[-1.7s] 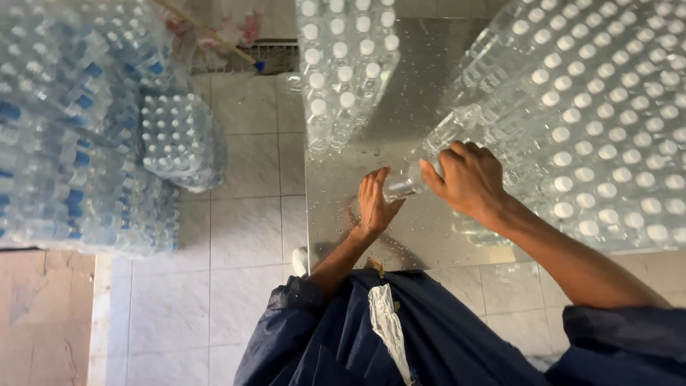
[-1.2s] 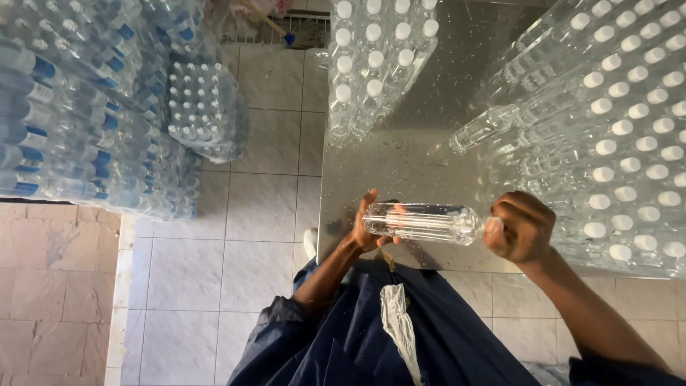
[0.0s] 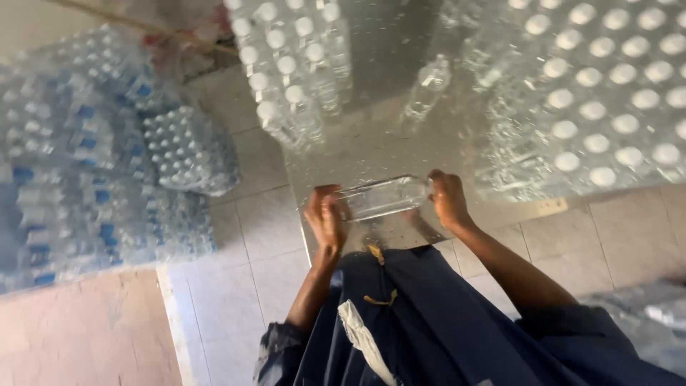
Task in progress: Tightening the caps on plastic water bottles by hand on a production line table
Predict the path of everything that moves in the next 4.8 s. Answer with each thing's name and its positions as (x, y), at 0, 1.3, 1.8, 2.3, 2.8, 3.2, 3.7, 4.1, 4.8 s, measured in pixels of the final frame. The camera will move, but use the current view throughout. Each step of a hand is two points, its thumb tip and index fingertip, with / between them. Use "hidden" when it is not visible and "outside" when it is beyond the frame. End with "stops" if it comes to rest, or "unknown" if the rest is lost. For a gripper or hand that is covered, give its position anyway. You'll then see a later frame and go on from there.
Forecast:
clear water bottle with white cap: (383, 197) (290, 154) (287, 144) stops
clear water bottle with white cap: hidden hidden (541, 190) (416, 185) (384, 174) (357, 168) (369, 161) (367, 178) (354, 155)
left hand: (338, 201)/(348, 191) (316, 162)/(278, 151) (327, 191)/(305, 177) (428, 200)/(412, 186) (347, 176)/(372, 173) (332, 157)/(370, 163) (360, 171)/(376, 145) (369, 218)/(378, 206) (326, 168)/(350, 139)
right hand: (428, 180)/(434, 196) (453, 172)/(473, 176) (525, 191)/(562, 190) (413, 197)/(412, 193) (372, 201)/(373, 187) (371, 171)/(366, 127) (380, 167)/(370, 127) (369, 140)/(365, 121) (357, 153)/(345, 129)

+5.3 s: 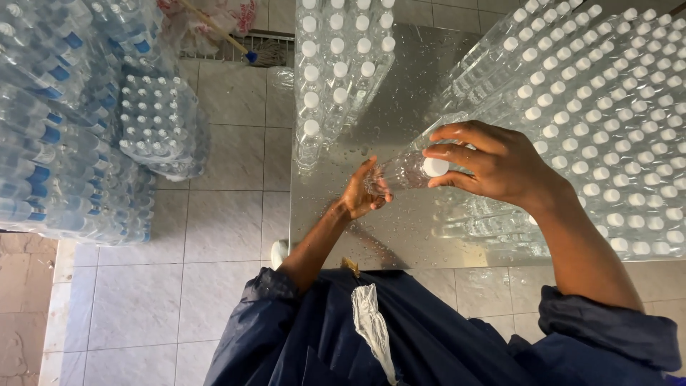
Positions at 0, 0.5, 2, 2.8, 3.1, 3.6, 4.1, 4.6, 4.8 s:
clear water bottle with white cap: (403, 172) (400, 172) (396, 237) (389, 235) (340, 209) (285, 178) (308, 166) stops
clear water bottle with white cap: hidden hidden hidden hidden hidden (506, 220) (440, 220) (412, 206) (430, 208)
left hand: (370, 156)/(384, 188) (378, 155)/(398, 187) (383, 225)/(383, 217) (361, 259)/(348, 230) (337, 218)/(338, 215) (304, 186)/(276, 183) (333, 214)/(335, 206) (380, 205)/(390, 210) (387, 204)/(389, 201)
right hand: (431, 180)/(430, 150) (419, 172)/(419, 145) (400, 234)/(399, 246) (407, 207)/(418, 219) (318, 212)/(326, 201) (496, 228)/(532, 238) (426, 224)/(435, 231) (408, 221)/(411, 205) (474, 206)/(461, 176)

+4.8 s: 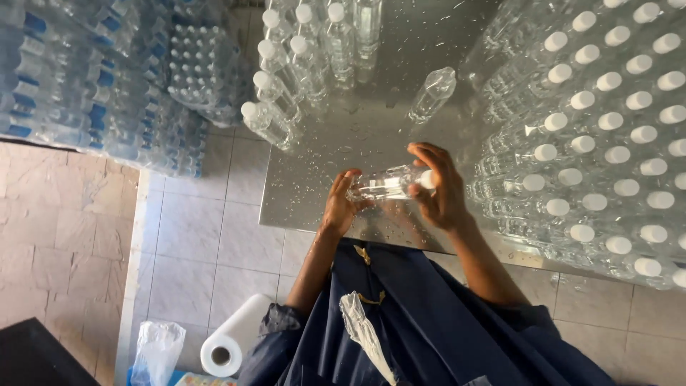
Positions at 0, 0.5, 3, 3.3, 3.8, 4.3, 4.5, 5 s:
clear water bottle with white cap: (388, 184) (397, 182) (360, 222) (310, 201) (265, 160) (264, 152) stops
clear water bottle with white cap: hidden hidden hidden hidden hidden (503, 187) (490, 191) (416, 203)
left hand: (349, 174)/(360, 171) (358, 175)/(373, 175) (325, 230)/(330, 211) (308, 219)/(298, 189) (290, 173)/(275, 160) (292, 181)/(264, 168) (353, 202)/(340, 176) (369, 182)/(406, 185)
right hand: (408, 188)/(410, 151) (449, 183)/(451, 150) (400, 197)/(406, 217) (347, 184)/(364, 207) (382, 193)/(392, 197) (502, 191)/(554, 194) (484, 191)/(527, 188) (412, 223)/(436, 189)

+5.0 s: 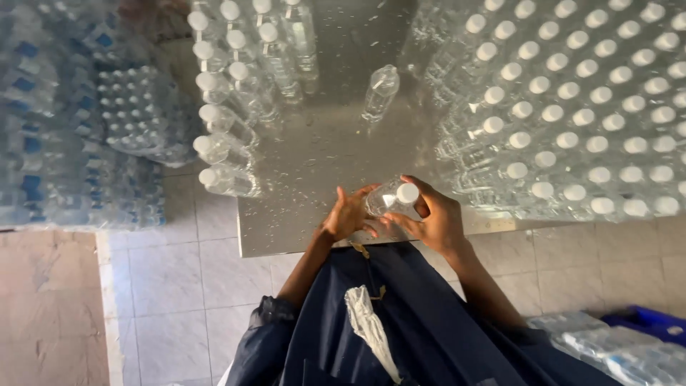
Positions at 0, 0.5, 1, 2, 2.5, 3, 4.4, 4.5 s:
clear water bottle with white cap: (389, 198) (350, 197) (357, 207) (389, 198) (365, 195) (385, 211) (258, 121) (258, 121)
left hand: (340, 188)/(375, 183) (319, 207)/(307, 196) (326, 223)/(316, 198) (346, 204)/(353, 194) (309, 162)/(353, 174) (373, 214)/(373, 192) (422, 169)/(421, 142) (452, 168)/(445, 136)
right hand: (390, 218)/(404, 181) (407, 180)/(414, 193) (397, 167)/(412, 190) (429, 170)/(432, 185) (402, 214)/(424, 190) (409, 191)/(412, 210) (325, 181)/(329, 162) (371, 204)/(377, 190)

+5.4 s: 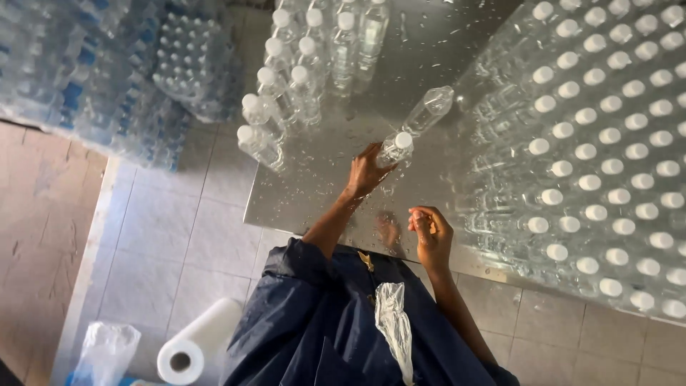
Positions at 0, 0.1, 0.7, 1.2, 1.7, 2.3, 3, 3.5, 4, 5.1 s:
clear water bottle with white cap: (392, 151) (386, 144) (384, 141) (388, 143) (390, 142) (394, 175) (398, 227) (398, 220) (378, 217) (288, 126)
left hand: (396, 166)/(386, 149) (390, 158)/(379, 145) (385, 163)/(374, 129) (386, 165)/(381, 132) (391, 171)/(382, 136) (349, 153)/(383, 160) (348, 150)/(392, 160) (358, 176)/(380, 190) (347, 211)/(356, 193) (319, 167)/(306, 144)
right hand: (418, 212)/(411, 212) (411, 212)/(405, 212) (399, 210)/(393, 211) (397, 156)/(403, 142) (406, 128)/(433, 151) (452, 180)/(466, 200) (441, 238)/(468, 229) (438, 240)/(461, 231) (424, 218)/(414, 243) (290, 125)/(289, 100)

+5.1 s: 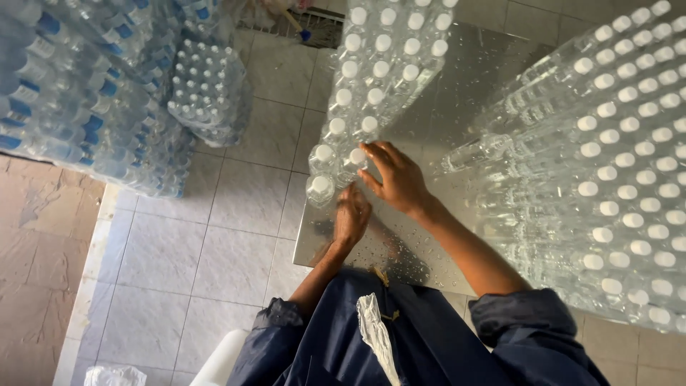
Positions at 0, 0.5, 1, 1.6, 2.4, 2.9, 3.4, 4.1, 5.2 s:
clear water bottle with white cap: hidden (538, 254) (517, 251) (420, 183) (444, 222) (459, 266) (458, 253) (463, 277) (445, 260)
left hand: (370, 204)/(355, 181) (442, 232)/(448, 220) (507, 262)/(509, 238) (424, 207)/(410, 173) (422, 227)/(420, 201) (434, 219)/(456, 240) (459, 243)/(461, 234) (421, 224)/(442, 264) (441, 270)/(437, 246)
right hand: (360, 172)/(361, 149) (464, 285)/(464, 281) (486, 300)/(483, 298) (453, 204)/(463, 178) (485, 224)/(489, 222) (483, 284)/(493, 268) (464, 245)/(465, 251) (494, 315)/(508, 300) (464, 248)/(459, 258)

